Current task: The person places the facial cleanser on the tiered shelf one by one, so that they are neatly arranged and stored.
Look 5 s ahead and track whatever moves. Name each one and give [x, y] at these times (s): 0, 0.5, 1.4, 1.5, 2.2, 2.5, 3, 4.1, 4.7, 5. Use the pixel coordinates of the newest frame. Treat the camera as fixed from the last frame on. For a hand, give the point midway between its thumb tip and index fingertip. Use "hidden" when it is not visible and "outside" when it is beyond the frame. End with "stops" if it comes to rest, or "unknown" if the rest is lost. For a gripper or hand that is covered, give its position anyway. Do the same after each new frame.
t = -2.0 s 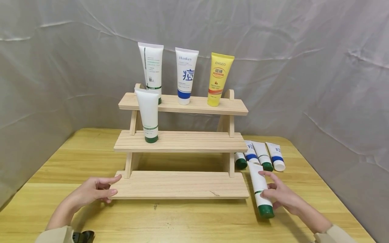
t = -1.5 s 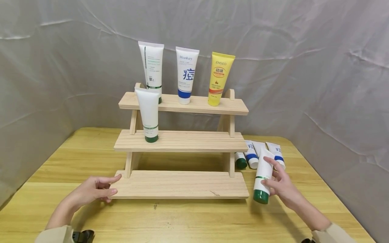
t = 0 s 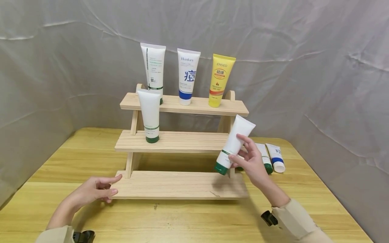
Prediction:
white tube with green cap: [234, 144] [221, 132] [199, 119] [198, 118] [185, 115] stops
right hand: [234, 145] [222, 134] [198, 122] [195, 121] [184, 120] [184, 122] [194, 127] [224, 150] [243, 155] [250, 159]

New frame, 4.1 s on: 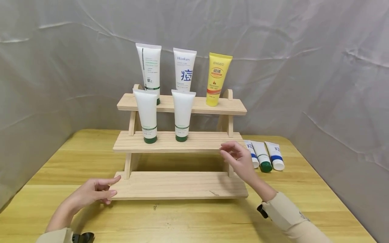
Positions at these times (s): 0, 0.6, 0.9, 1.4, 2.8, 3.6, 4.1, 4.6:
right hand: [222, 150] [242, 154] [248, 158] [265, 156] [275, 153] [276, 157] [277, 159] [280, 155]

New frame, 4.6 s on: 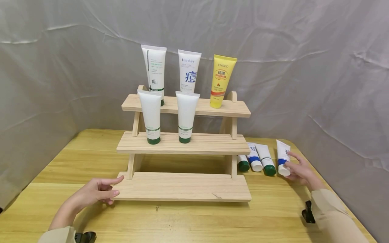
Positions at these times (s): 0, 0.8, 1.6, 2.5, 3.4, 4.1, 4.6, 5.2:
white tube with blue band: [283, 157] [293, 143] [279, 132] [258, 122] [229, 118] [219, 120] stops
right hand: [284, 159] [291, 146] [278, 134] [254, 126] [225, 124] [216, 126] [218, 129] [228, 138]

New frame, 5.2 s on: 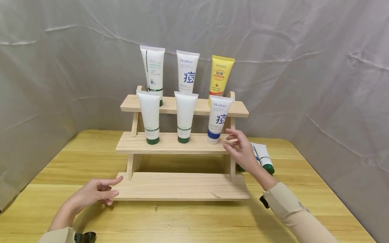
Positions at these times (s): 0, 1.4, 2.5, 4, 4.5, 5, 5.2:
right hand: [226, 137] [242, 162] [265, 165] [268, 158] [264, 157] stops

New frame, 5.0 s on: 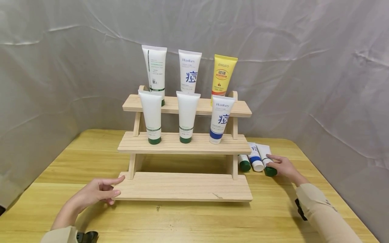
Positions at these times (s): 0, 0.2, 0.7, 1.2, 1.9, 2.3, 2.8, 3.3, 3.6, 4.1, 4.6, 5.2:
white tube with green cap: [267, 159] [267, 160] [271, 158] [279, 149] [280, 148] [276, 148] [266, 150] [250, 154] [239, 156] [217, 161] [200, 161] [181, 161]
right hand: [267, 159] [267, 160] [270, 158] [275, 152] [275, 151] [273, 152] [261, 157] [244, 164] [233, 165] [214, 170] [196, 171] [177, 171]

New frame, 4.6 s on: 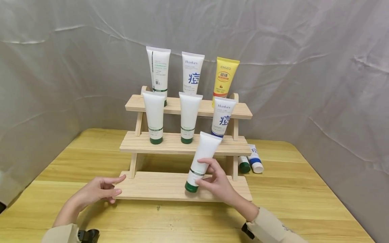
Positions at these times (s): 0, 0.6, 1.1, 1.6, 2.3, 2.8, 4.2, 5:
white tube with green cap: [202, 161] [183, 161] [171, 159] [158, 161] [148, 165] stops
right hand: [197, 171] [179, 171] [167, 169] [154, 171] [147, 175] [148, 180] [175, 180] [199, 176]

